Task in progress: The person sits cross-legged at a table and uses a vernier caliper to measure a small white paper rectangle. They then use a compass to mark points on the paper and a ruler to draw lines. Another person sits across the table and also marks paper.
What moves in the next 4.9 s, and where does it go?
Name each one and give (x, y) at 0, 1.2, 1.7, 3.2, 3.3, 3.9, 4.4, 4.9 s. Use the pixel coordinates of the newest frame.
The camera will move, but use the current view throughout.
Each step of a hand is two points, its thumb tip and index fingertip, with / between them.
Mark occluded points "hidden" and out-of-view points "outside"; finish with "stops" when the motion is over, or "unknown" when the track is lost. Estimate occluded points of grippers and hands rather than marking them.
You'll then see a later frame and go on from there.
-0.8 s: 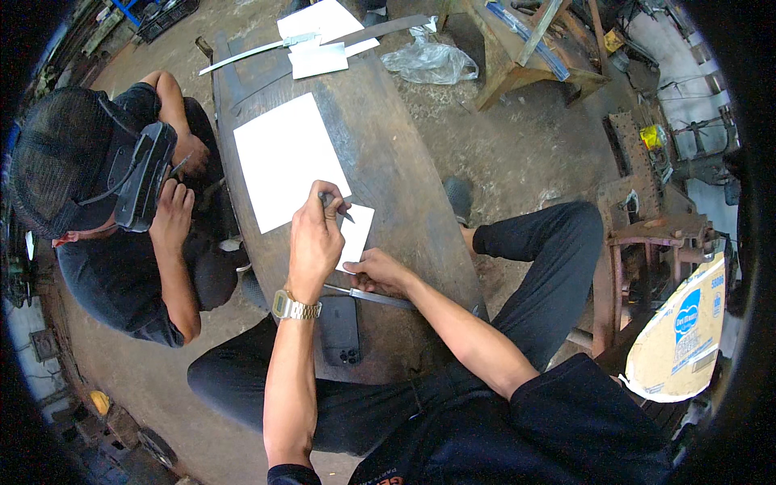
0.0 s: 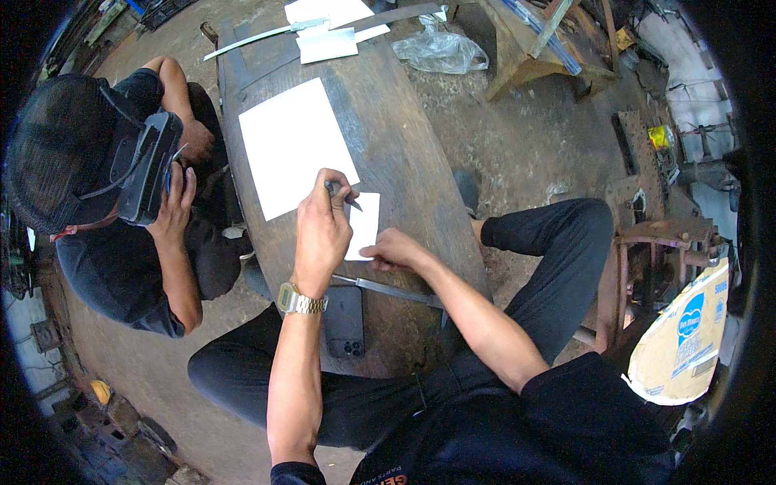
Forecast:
dark metal divider compass: (342, 196) (318, 201) (321, 243) (336, 302) (337, 302) (387, 223) (369, 198) (260, 145)
small white paper rectangle: (363, 226) (382, 210) (385, 237) (250, 95) (250, 95) (250, 95) (250, 95) hidden
left hand: (339, 188)/(342, 184) (314, 183)/(319, 181) (305, 259)/(313, 244) (284, 328)/(297, 321) (287, 326)/(299, 319) (369, 300)/(365, 252) (304, 270)/(305, 259) (368, 292)/(377, 279)
right hand: (361, 251)/(373, 260) (398, 209)/(407, 205) (391, 238)/(389, 213) (382, 269)/(374, 264) (384, 276)/(375, 271) (425, 265)/(417, 270) (402, 239)/(391, 237) (400, 170)/(392, 164)

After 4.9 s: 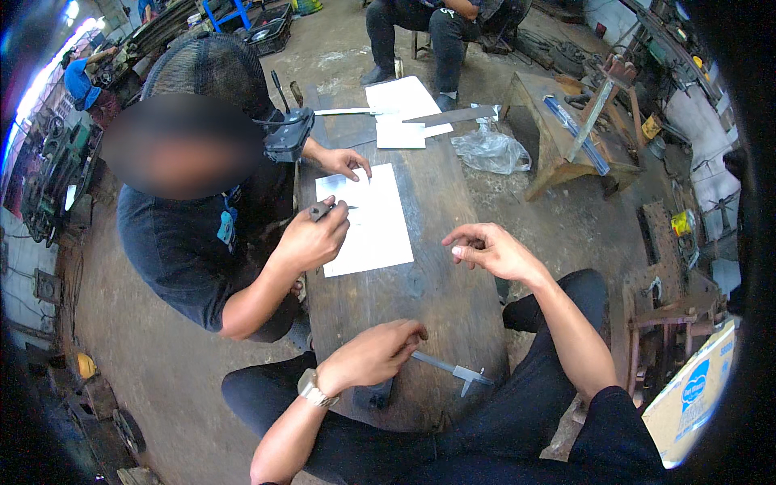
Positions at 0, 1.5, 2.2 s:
left hand: (413, 345)/(421, 336) (388, 325)/(393, 314) (389, 321)/(394, 310)
right hand: (454, 253)/(447, 248) (441, 291)/(438, 273) (442, 291)/(440, 273)

